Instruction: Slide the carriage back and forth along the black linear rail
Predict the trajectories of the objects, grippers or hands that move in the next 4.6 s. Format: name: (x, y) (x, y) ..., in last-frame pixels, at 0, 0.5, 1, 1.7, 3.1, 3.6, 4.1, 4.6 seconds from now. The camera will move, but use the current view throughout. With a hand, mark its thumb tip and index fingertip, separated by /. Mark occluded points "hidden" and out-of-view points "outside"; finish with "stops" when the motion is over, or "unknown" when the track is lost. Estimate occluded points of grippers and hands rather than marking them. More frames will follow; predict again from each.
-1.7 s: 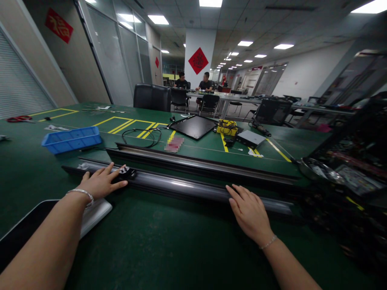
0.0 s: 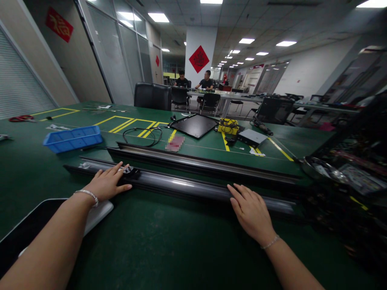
left hand: (130, 184)/(126, 166) (130, 184)/(129, 166) (131, 184)/(129, 166) (132, 184)/(130, 166) (133, 186)/(131, 166) (133, 187)/(132, 166) stops

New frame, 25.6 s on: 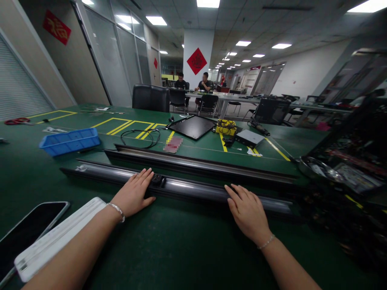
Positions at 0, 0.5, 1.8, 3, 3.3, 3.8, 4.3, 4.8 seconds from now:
small black rail carriage: (158, 180) (159, 180) (161, 181) (163, 181) (165, 182) stops
left hand: (153, 197)/(153, 174) (153, 195)/(155, 176) (154, 196)/(157, 178) (155, 196)/(158, 181) stops

